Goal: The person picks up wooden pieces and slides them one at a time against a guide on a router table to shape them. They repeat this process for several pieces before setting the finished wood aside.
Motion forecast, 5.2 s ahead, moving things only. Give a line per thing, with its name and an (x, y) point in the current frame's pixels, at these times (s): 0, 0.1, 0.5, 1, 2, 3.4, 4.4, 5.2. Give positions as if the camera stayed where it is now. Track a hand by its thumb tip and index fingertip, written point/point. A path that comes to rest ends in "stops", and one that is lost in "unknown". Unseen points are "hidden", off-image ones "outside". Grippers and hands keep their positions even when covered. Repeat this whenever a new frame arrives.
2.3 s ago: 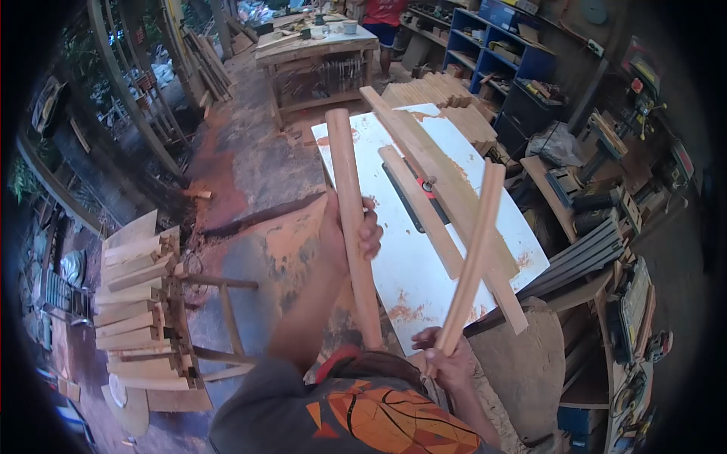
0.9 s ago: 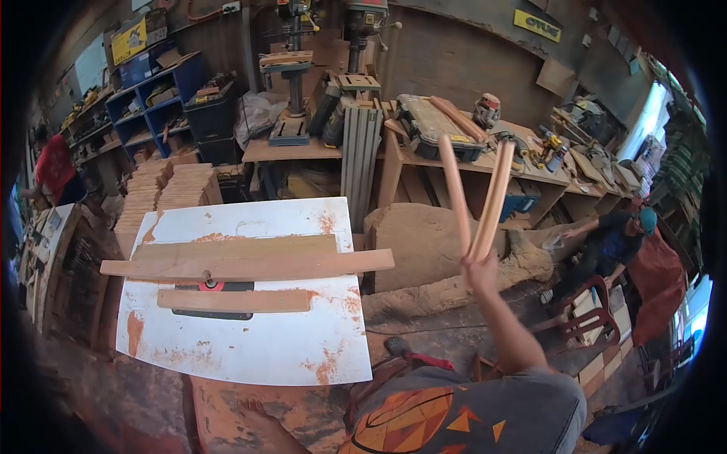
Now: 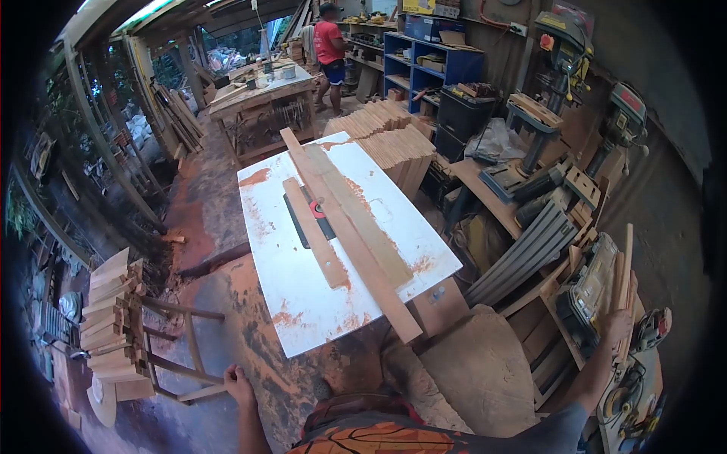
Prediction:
grooved wooden push stick: (626, 278) (633, 272) (657, 262) (484, 331) (231, 276) (259, 259) (490, 340) (484, 332)
short rounded wooden piece: (618, 284) (618, 286) (618, 289) (616, 299) stops
short rounded wooden piece: hidden hidden hidden hidden (93, 322) (122, 220) (378, 302) (377, 304)
left hand: (235, 369)/(233, 367) (237, 369)/(236, 367) (224, 364)/(222, 360) (163, 336)/(159, 330) (100, 310)/(97, 302) (101, 204)/(113, 204) (365, 310)/(354, 283) (378, 309)/(361, 282)
right hand: (616, 313)/(624, 315) (617, 313)/(627, 315) (617, 312)/(629, 316) (432, 372)/(439, 375) (247, 318)/(251, 312) (209, 312)/(221, 304) (427, 370)/(433, 376) (421, 369)/(430, 371)

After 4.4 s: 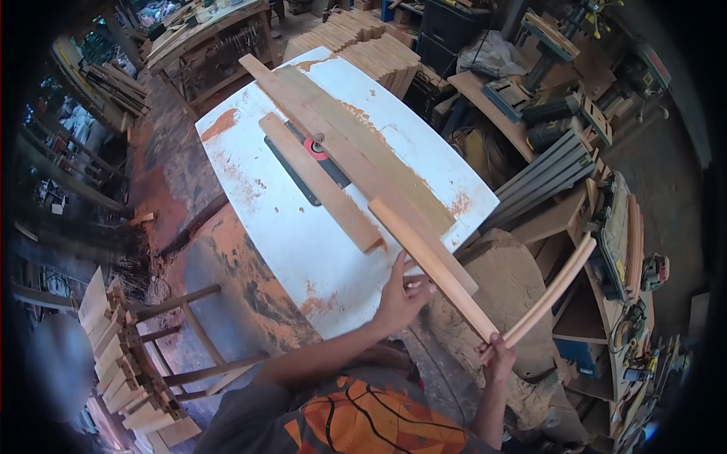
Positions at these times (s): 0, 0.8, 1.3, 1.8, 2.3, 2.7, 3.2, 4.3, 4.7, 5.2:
grooved wooden push stick: (552, 295) (536, 280) (508, 258) (502, 257) (488, 253) (484, 254) (479, 249) (449, 257) (445, 250) (442, 258)
short rounded wooden piece: (434, 268) (426, 265) (410, 255) (400, 244) (381, 223) (369, 207) (363, 202) (352, 189) (349, 185) (344, 181)
left hand: (432, 288)/(405, 251) (439, 278)/(408, 245) (424, 282)/(395, 251) (417, 265)/(385, 235) (397, 241)/(363, 211) (385, 226)/(348, 194) (379, 219)/(342, 187) unknown
right hand: (495, 333)/(498, 335) (484, 329)/(487, 326) (459, 318)/(463, 318) (454, 307)/(458, 305) (467, 314)/(468, 312) (477, 320)/(474, 315) (485, 317)/(481, 312) (475, 320)/(478, 297) (473, 313)/(477, 290) (474, 318)/(481, 295)

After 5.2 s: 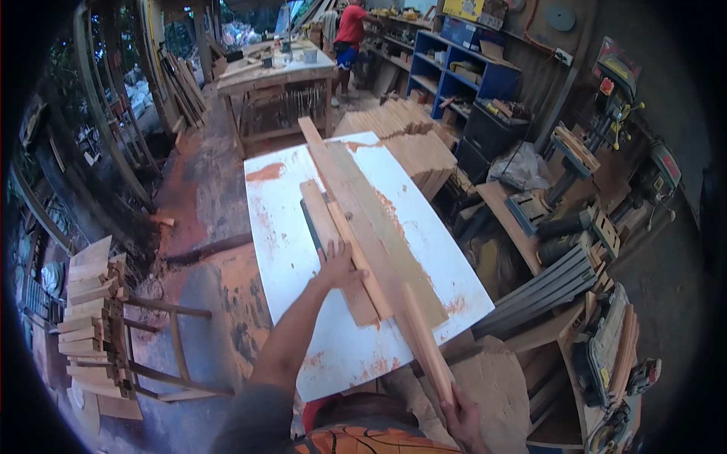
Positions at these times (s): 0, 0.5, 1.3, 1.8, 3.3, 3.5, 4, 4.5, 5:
grooved wooden push stick: (427, 346) (424, 354) (403, 334) (404, 328) (383, 288) (378, 281) (367, 263) (359, 249) (353, 235)
short rounded wooden piece: (359, 260) (356, 256) (338, 236) (336, 231) (330, 210) (328, 205) (317, 192) (312, 182) (307, 171)
right hand: (443, 404)/(455, 385) (453, 410)/(456, 392) (439, 396)/(440, 374) (441, 387)/(441, 364) (420, 342)/(416, 321) (413, 334)/(410, 313) (397, 310)/(395, 290) (389, 293)/(387, 273) (380, 275)/(379, 257)

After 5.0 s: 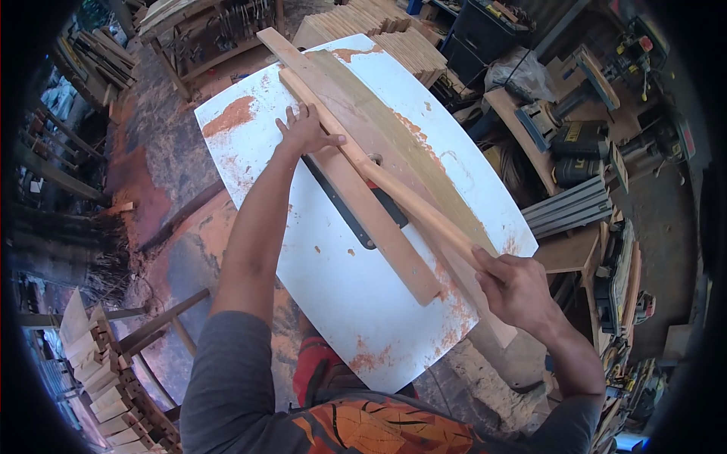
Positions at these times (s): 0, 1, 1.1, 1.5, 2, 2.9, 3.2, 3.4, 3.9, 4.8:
grooved wooden push stick: (428, 215) (322, 102) (312, 89) (340, 74) (338, 137) (531, 348) (523, 371) (473, 380) (448, 371) (532, 331)
short rounded wooden piece: (323, 115) (261, 56) (253, 50) (250, 67) (148, 89) (239, 286) (306, 381) (314, 390) (311, 376) (409, 306)
right hand: (486, 277)/(481, 250) (366, 147)/(363, 125) (350, 125)/(348, 106) (389, 136)/(384, 96) (369, 263)/(409, 230) (431, 416)/(453, 393) (432, 414)/(445, 388) (401, 430)/(422, 406) (383, 426)/(403, 407) (464, 365)/(473, 353)

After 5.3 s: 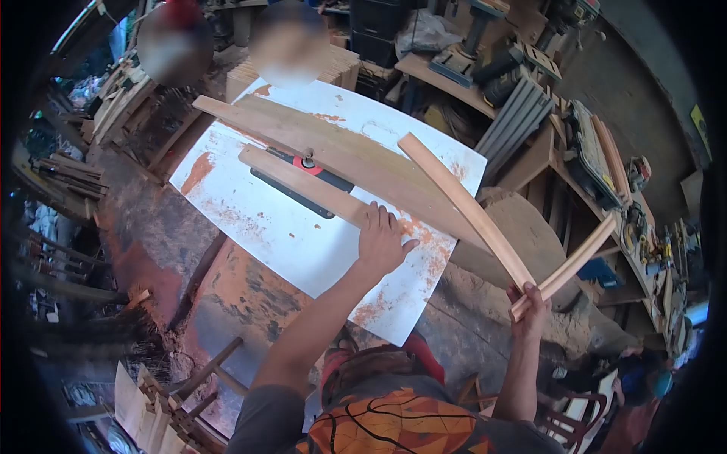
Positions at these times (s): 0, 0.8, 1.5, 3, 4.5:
grooved wooden push stick: (571, 267) (584, 264) (522, 229) (501, 205) (481, 240)
short rounded wooden piece: (471, 212) (498, 238) (429, 216) (372, 199) (363, 192)
left hand: (415, 244)/(390, 214) (490, 290)/(476, 270) (447, 235)/(403, 212) (398, 214)/(345, 190) (382, 203)/(330, 181)
right hand: (530, 285)/(530, 281) (557, 287)/(555, 280) (491, 257)/(496, 249) (497, 272)/(499, 259) (543, 271)/(528, 252)

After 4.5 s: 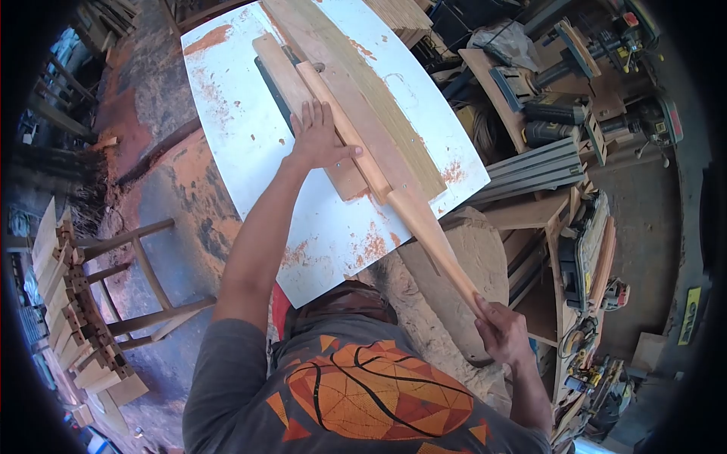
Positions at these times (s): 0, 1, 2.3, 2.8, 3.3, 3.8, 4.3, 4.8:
grooved wooden push stick: (437, 252) (422, 223) (391, 168) (380, 148) (369, 129) (357, 114) (347, 102) (337, 88)
short rounded wooden piece: (344, 129) (326, 100) (306, 67) (297, 52) (293, 48) (282, 34) (274, 27) (270, 19)
left hand: (360, 155)/(322, 104) (344, 131)/(308, 85) (321, 100)/(291, 58) unknown
right hand: (481, 325)/(478, 297) (468, 302)/(465, 269) (445, 249)/(440, 212) (436, 229)/(428, 193) (421, 205)/(414, 169) (412, 183)/(404, 150) (399, 163)/(392, 133) (383, 144)/(377, 116)

